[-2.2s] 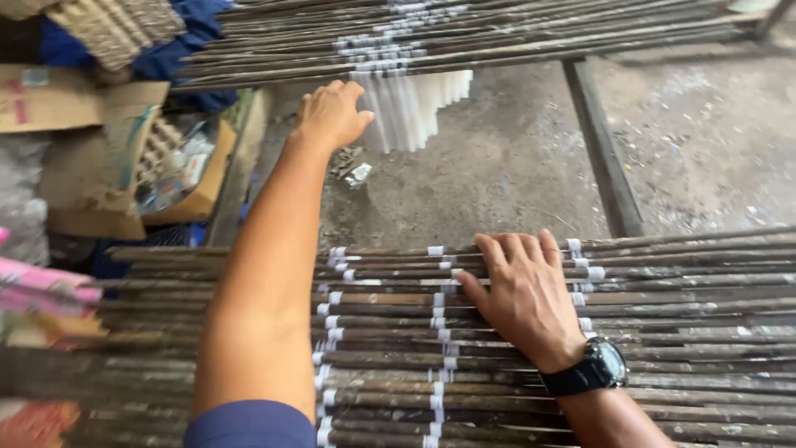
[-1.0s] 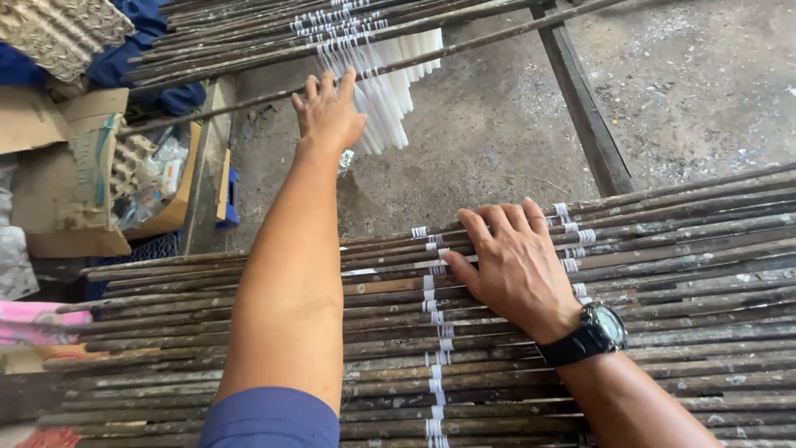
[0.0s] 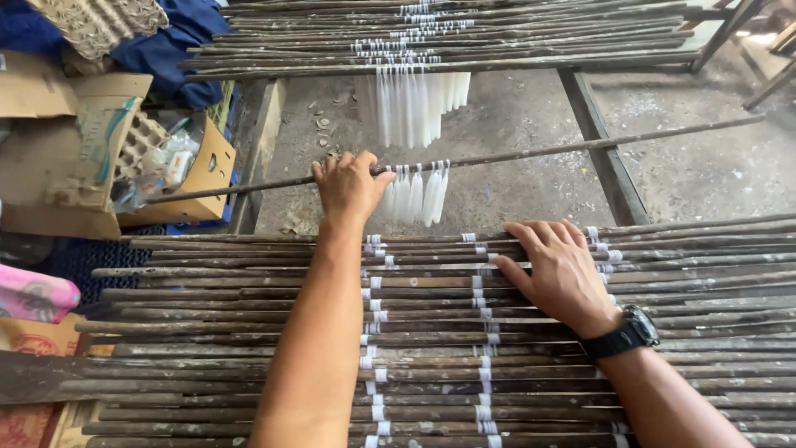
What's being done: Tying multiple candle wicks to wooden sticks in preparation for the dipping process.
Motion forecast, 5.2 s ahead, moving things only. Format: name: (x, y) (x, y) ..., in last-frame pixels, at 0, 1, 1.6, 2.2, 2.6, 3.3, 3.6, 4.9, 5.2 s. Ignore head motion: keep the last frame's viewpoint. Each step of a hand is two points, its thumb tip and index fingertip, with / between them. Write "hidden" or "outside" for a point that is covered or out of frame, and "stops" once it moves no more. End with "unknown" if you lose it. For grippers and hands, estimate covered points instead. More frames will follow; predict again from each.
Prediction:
wooden stick with hanging white candles: (455, 163) (423, 168) (431, 167) (429, 165) (432, 166) (446, 172) (444, 177) (436, 191) (435, 191)
left hand: (388, 175)/(374, 164) (380, 178)/(381, 177) (382, 170)/(375, 162) (395, 174)/(394, 158) (397, 175)/(397, 160) (396, 169)/(395, 171) (399, 172)/(394, 179) (392, 176)/(385, 187) (392, 176)/(385, 184)
right hand: (497, 260)/(507, 227) (423, 169)/(421, 166) (428, 166)/(427, 164) (439, 162)/(434, 163) (438, 162)/(437, 163) (444, 173)/(447, 171) (524, 173)/(527, 169) (412, 189)/(409, 183) (411, 193)/(416, 189)

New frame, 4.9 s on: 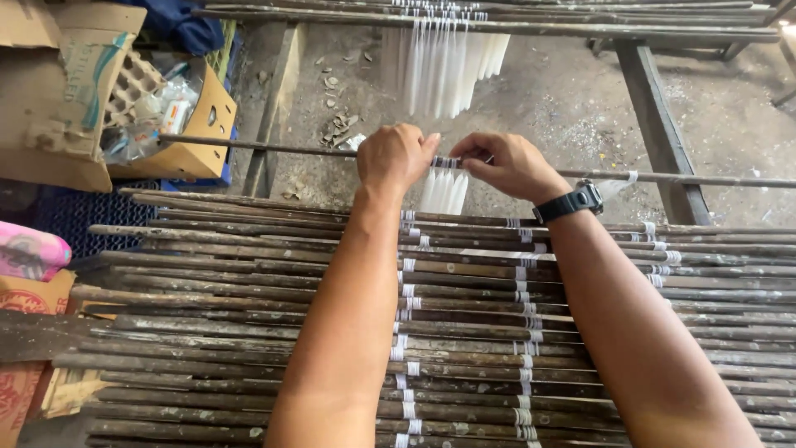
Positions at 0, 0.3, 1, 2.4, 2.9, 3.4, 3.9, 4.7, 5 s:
wooden stick with hanging white candles: (485, 167) (482, 166) (492, 166) (505, 176) (504, 210) (509, 207) (504, 209) (490, 211) (490, 211)
wooden stick with hanging white candles: (485, 26) (485, 26) (485, 26) (485, 26) (485, 26) (485, 26) (485, 26) (474, 45) (489, 99)
left hand: (436, 146)/(424, 158) (435, 146)/(424, 155) (438, 145)/(427, 153) (414, 146)/(401, 162) (412, 148)/(392, 168) (417, 147)/(397, 161) (437, 176)/(413, 185) (428, 137)/(413, 142) (401, 99)/(394, 79)
right hand: (459, 163)/(454, 156) (454, 167)/(459, 163) (474, 167)/(480, 166) (513, 181)/(515, 173) (521, 212)/(514, 212) (523, 216)/(523, 209) (522, 213)/(516, 206) (485, 50)/(483, 42) (491, 104)/(490, 99)

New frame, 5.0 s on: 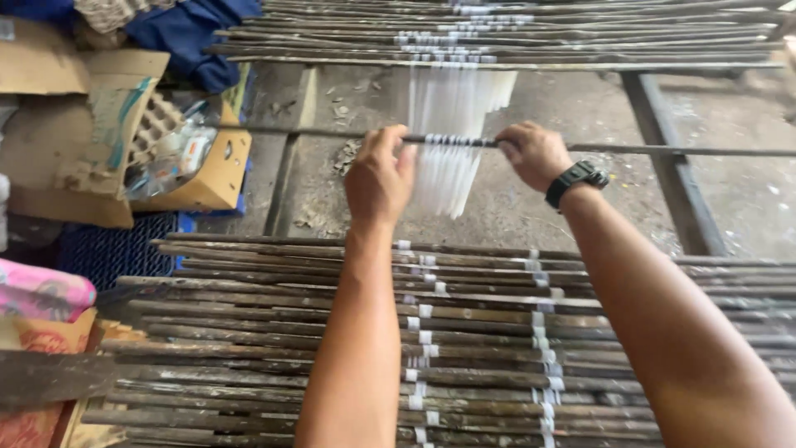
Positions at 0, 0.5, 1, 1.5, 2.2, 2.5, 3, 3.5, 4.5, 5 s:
wooden stick with hanging white candles: (498, 143) (493, 181) (491, 184) (488, 187) (496, 186) (503, 187) (518, 200) (519, 211) (498, 203) (501, 203)
left hand: (412, 150)/(405, 133) (418, 182)/(415, 181) (420, 184)/(417, 183) (423, 187)/(419, 187) (425, 187)/(421, 186) (426, 187)/(421, 187) (435, 196)/(429, 200) (441, 206)/(434, 209) (436, 200)/(430, 202) (435, 201)/(429, 202)
right hand: (500, 146)/(498, 141) (489, 187)/(481, 170) (496, 190)/(502, 187) (479, 198)/(478, 189) (483, 200)/(485, 191) (481, 192)/(483, 185) (605, 205)/(608, 202) (623, 213)/(618, 202) (471, 207)/(462, 194) (465, 208)/(464, 197)

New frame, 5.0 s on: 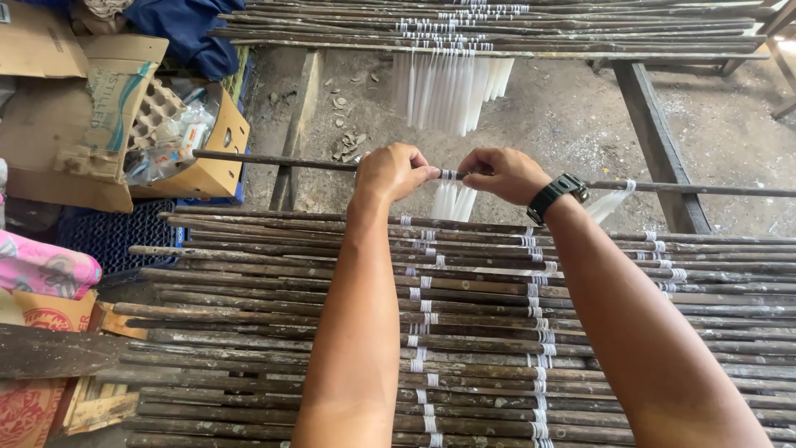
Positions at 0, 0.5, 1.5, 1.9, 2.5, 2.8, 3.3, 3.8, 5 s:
wooden stick with hanging white candles: (498, 178) (500, 179) (508, 178) (505, 177) (508, 179) (511, 178) (512, 198) (509, 198) (513, 217)
left hand: (436, 175)/(430, 177) (437, 176)/(431, 179) (436, 175)/(430, 174) (436, 174)/(431, 172) (438, 176)/(432, 172) (441, 178)/(434, 178) (445, 182)/(432, 196) (456, 193)/(445, 190) (442, 187)/(434, 191)
right hand: (464, 183)/(462, 174) (458, 189)/(462, 182) (470, 191)/(456, 183) (472, 177)/(464, 173) (469, 178)/(468, 175) (476, 178)/(478, 178) (513, 200)/(513, 197) (513, 202)/(512, 198) (648, 224)/(635, 213)

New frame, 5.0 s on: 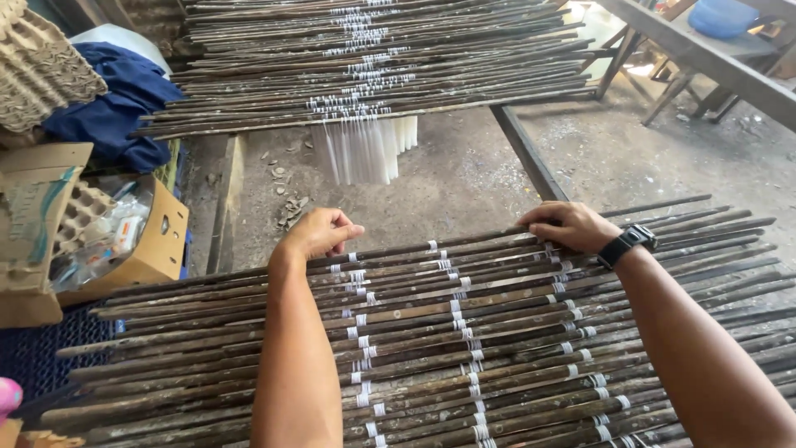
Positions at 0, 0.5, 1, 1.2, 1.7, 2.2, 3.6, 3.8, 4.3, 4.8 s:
wooden stick with hanging white candles: (388, 115) (388, 115) (388, 115) (388, 115) (365, 117) (385, 156) (399, 199) stops
left hand: (358, 233)/(354, 238) (360, 251)/(363, 236) (357, 250)/(354, 245) (349, 249)/(355, 237) (347, 237)/(356, 237) (336, 203)/(332, 194) (337, 218)/(337, 215) stops
right hand: (528, 230)/(520, 224) (537, 224)/(529, 222) (540, 222)/(527, 224) (546, 223)/(525, 223) (385, 141)/(377, 115) (397, 162)/(391, 153) (421, 206)/(421, 194) (414, 202)/(413, 194) (415, 190)/(415, 190) (414, 193)/(415, 194)

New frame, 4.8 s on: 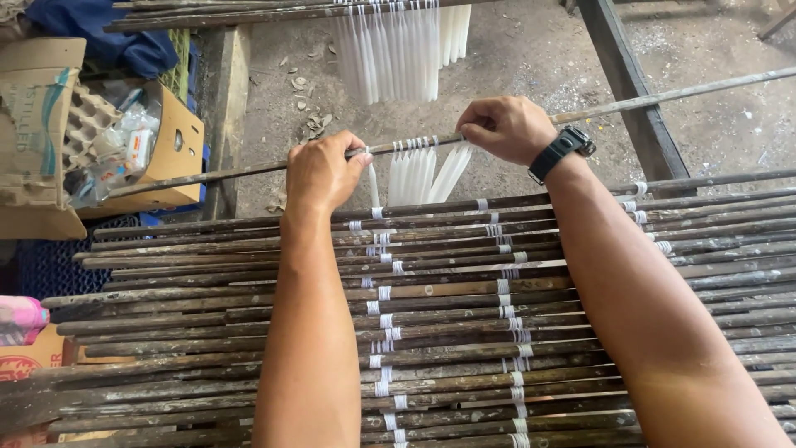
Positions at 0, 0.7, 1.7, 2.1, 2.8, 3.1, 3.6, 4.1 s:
wooden stick with hanging white candles: (448, 138) (428, 144) (432, 142) (432, 142) (441, 142) (457, 150) (465, 169) (452, 162)
left hand: (365, 159)/(364, 155) (361, 159)/(362, 155) (363, 160)/(363, 156) (363, 161)/(363, 157) (365, 159)/(364, 155) (378, 162)/(371, 168) (387, 170)/(374, 184) (388, 165)/(372, 179)
right hand: (464, 131)/(465, 131) (437, 156)/(432, 136) (450, 149)/(449, 136) (443, 151)/(447, 140) (467, 141)/(466, 134) (544, 139)/(544, 131) (606, 162)/(603, 153) (440, 178)/(433, 155)

